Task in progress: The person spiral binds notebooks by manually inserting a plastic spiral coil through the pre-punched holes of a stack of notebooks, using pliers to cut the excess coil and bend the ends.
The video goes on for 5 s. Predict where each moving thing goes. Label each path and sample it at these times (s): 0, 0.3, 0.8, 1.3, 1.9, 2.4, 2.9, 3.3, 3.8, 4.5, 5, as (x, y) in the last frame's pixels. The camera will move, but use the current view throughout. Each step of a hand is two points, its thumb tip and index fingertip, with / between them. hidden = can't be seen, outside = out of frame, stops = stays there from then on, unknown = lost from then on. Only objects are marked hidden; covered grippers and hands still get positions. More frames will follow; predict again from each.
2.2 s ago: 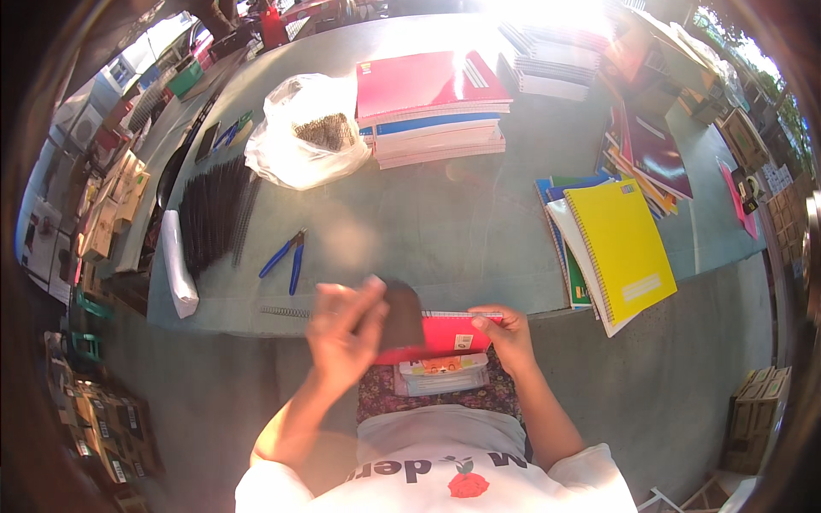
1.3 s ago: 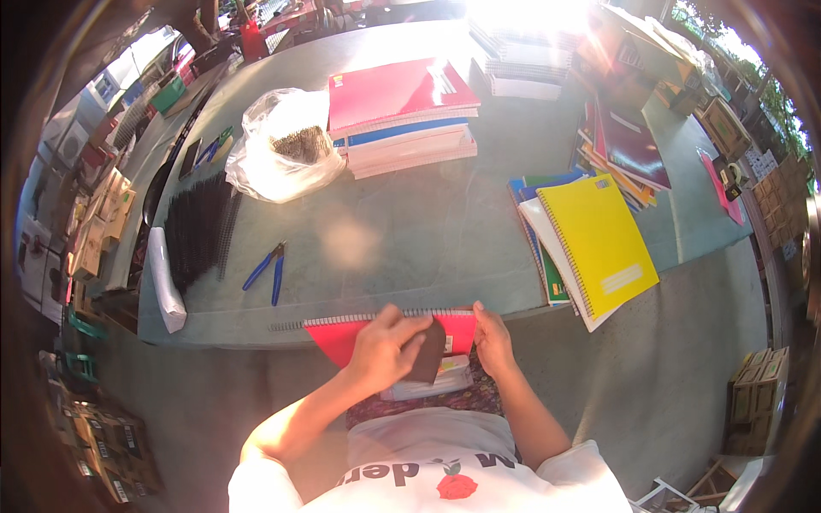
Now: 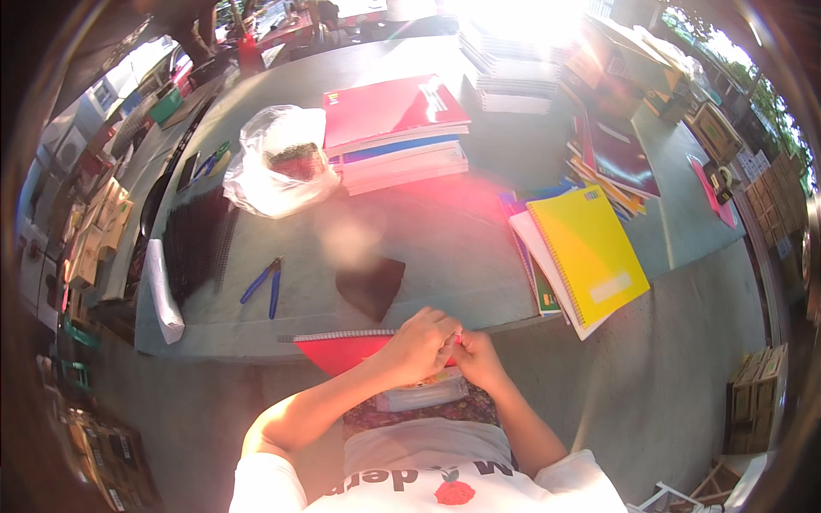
red spiral notebook: (366, 351) (395, 352) (386, 352) (382, 354) (384, 355) (379, 350) (622, 186) (581, 245) stops
blue-handled pliers: (267, 283) (267, 283) (264, 319) (304, 355) (306, 360) (268, 353) (265, 282) (258, 285) (272, 277) (275, 277) (282, 275)
left hand: (448, 345)/(452, 336) (417, 302)/(410, 272) (275, 339)/(273, 324) (320, 373)/(318, 355) (323, 374)/(331, 365) (291, 367)/(291, 347) (278, 293)/(274, 277) (269, 291)/(250, 275) (281, 287)/(258, 276) (288, 287)/(268, 274) (293, 286)/(273, 272)
right hand: (444, 347)/(441, 347) (455, 335)/(452, 329) (317, 340)/(313, 324) (322, 341)/(303, 335) (327, 337)/(331, 327) (330, 309)/(329, 276) (677, 226)/(673, 211) (613, 261)/(622, 249) (472, 151)/(460, 137) (346, 155)/(336, 149) (347, 150)/(342, 148)

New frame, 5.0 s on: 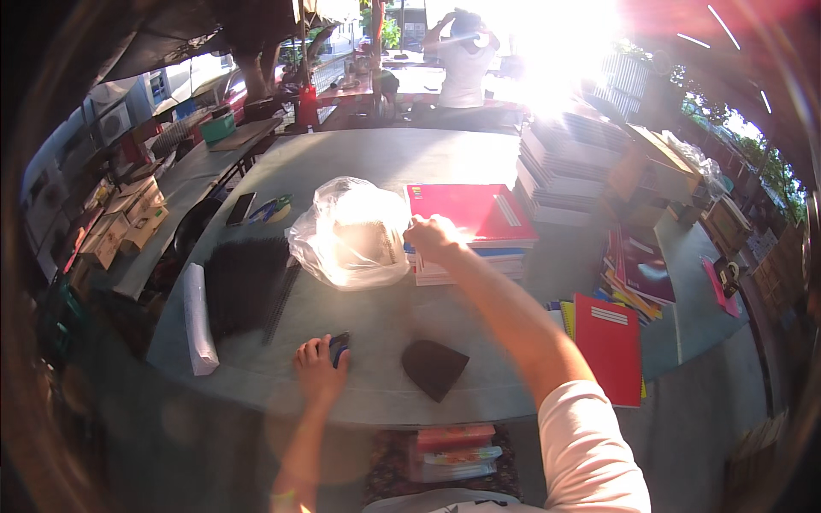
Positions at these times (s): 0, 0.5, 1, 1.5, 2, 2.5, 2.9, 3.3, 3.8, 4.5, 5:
dark brown rubber pad: (435, 368) (435, 368) (397, 348) (361, 342) (368, 343) stops
blue-handled pliers: (339, 346) (333, 344) (323, 361) stops
purple notebook: hidden hidden hidden hidden (539, 313) (540, 376) (513, 375) (488, 415) (464, 441) (498, 446) (514, 442)
batch of red unbound notebooks: (468, 213) (466, 212) (466, 211) (467, 205) (497, 279) (501, 313) (480, 327) (473, 385) (458, 418) (494, 427) (514, 425)
left hand: (340, 357)/(322, 340) (351, 360)/(332, 340) (383, 358)/(378, 336) (351, 353)/(334, 324) (401, 308)/(388, 275) (387, 345)/(375, 312) (378, 359)/(370, 328) (399, 427)/(389, 393) (396, 456)/(388, 430) (360, 406)/(363, 400) (264, 328)/(259, 322)
right hand: (416, 243)/(410, 239) (421, 237)/(406, 238) (409, 237)/(402, 239) (404, 235)/(403, 223) (556, 321)/(602, 293) (516, 371)/(515, 344) (498, 379)/(497, 354) (491, 421)/(493, 398) (474, 445)/(477, 428) (491, 401)/(490, 396) outside

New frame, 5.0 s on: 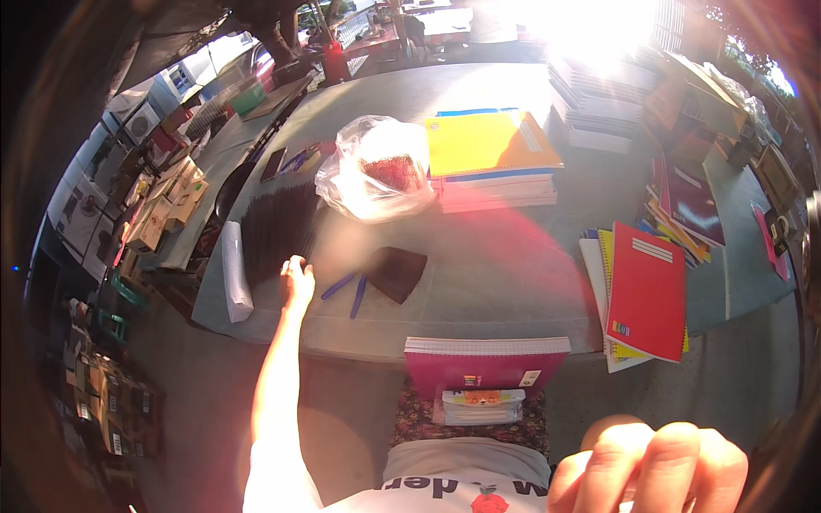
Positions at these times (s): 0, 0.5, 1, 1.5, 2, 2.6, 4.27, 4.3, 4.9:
dark brown rubber pad: (396, 273) (396, 273) (396, 273) (396, 273) (396, 273) (396, 273) (400, 371) (393, 357) (422, 366)
batch of red unbound notebooks: (488, 344) (502, 341) (511, 339) stops
black spiral coil: hidden (286, 247) (281, 347) (375, 364) (372, 364) (355, 359) (357, 357) (358, 353) (381, 352)
left hand: (308, 265)/(303, 259) (286, 255)/(282, 256) (288, 335)/(288, 318) (403, 366)/(404, 359) (410, 362)/(403, 355) (390, 374)/(389, 358) (386, 370)/(394, 356) (378, 365)/(383, 349) (411, 365)/(421, 353)

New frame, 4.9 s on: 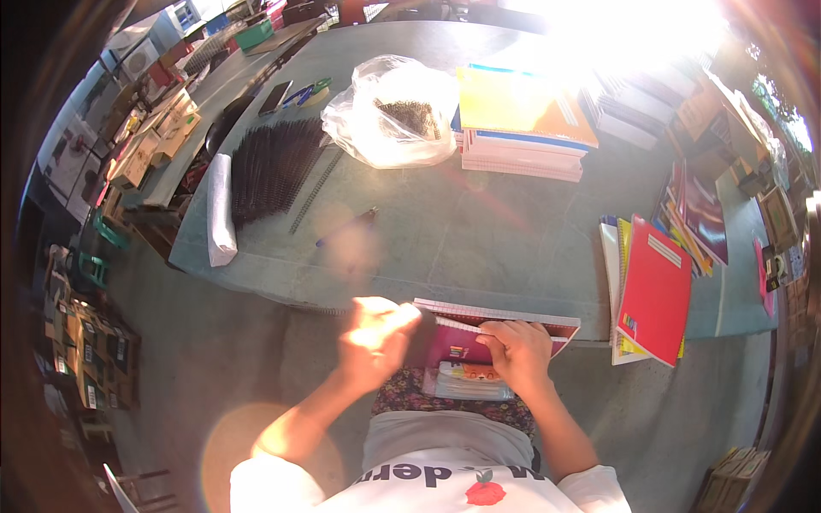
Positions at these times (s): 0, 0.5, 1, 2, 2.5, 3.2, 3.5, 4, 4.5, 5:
dark brown rubber pad: (418, 337) (444, 323) (464, 297) (465, 322) (489, 333) (514, 325) (467, 236) stops
blue-handled pliers: (353, 232) (353, 232) (353, 232) (353, 232) (353, 232) (353, 232) (353, 232) (353, 232) (353, 232) (338, 259)
purple notebook: (485, 346) (473, 343) (471, 343) (498, 351) (516, 354) (490, 343) (501, 354) (465, 346) (450, 339) (480, 350)
black spiral coil: (372, 317) (364, 312) (368, 294) (449, 321) (470, 325) (472, 320) (484, 332) (465, 325) (450, 323) (471, 324)
left hand: (405, 334)/(418, 322) (427, 326)/(433, 310) (456, 313)/(457, 302) (465, 333)/(482, 320) (486, 333)/(497, 319) (510, 299)/(516, 282) (503, 299)/(512, 289) (538, 362)/(543, 351) (539, 352)/(547, 331) (327, 272)/(329, 251)
right hand: (482, 339)/(486, 335) (489, 333)/(495, 328) (491, 321)/(491, 306) (523, 347)/(522, 335) (521, 342)/(519, 334) (539, 340)/(518, 337) (529, 348)/(524, 337) (523, 357)/(517, 355) (528, 354)/(526, 348) (390, 327)/(387, 314)

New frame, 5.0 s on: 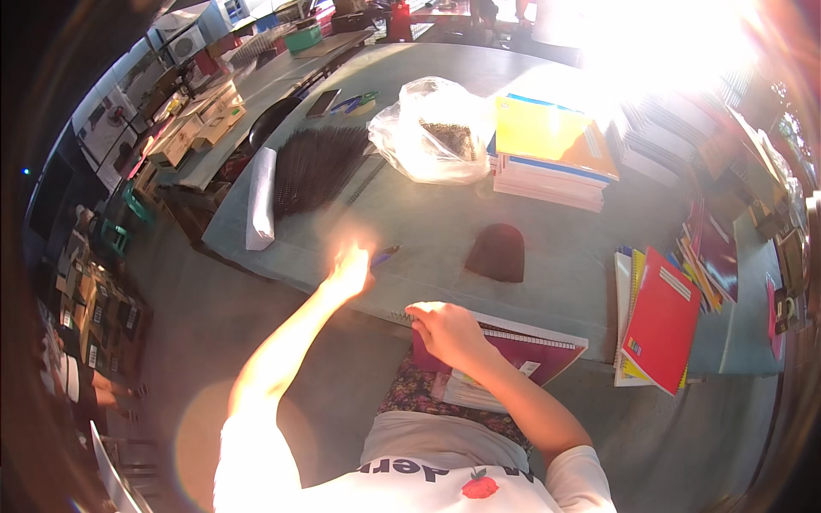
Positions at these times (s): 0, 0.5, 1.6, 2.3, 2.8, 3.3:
blue-handled pliers: (378, 259) (406, 330) (384, 306) (400, 212) (387, 243) (387, 243)
purple notebook: (500, 353) (494, 351) (501, 351) (652, 317) (774, 219) (711, 241)
black spiral coil: (494, 332) (501, 325) (507, 327) (708, 305) (758, 232) hidden
left hand: (365, 270)/(370, 250) (403, 348)/(409, 337) (401, 321)/(399, 321) (409, 221)/(399, 205) (344, 221)/(336, 207) (332, 224)/(327, 220)
right hand: (420, 325)/(419, 313) (429, 313)/(414, 299) (431, 322)/(435, 313) (689, 356)/(693, 345) (758, 257)/(765, 240) (680, 266)/(679, 256)

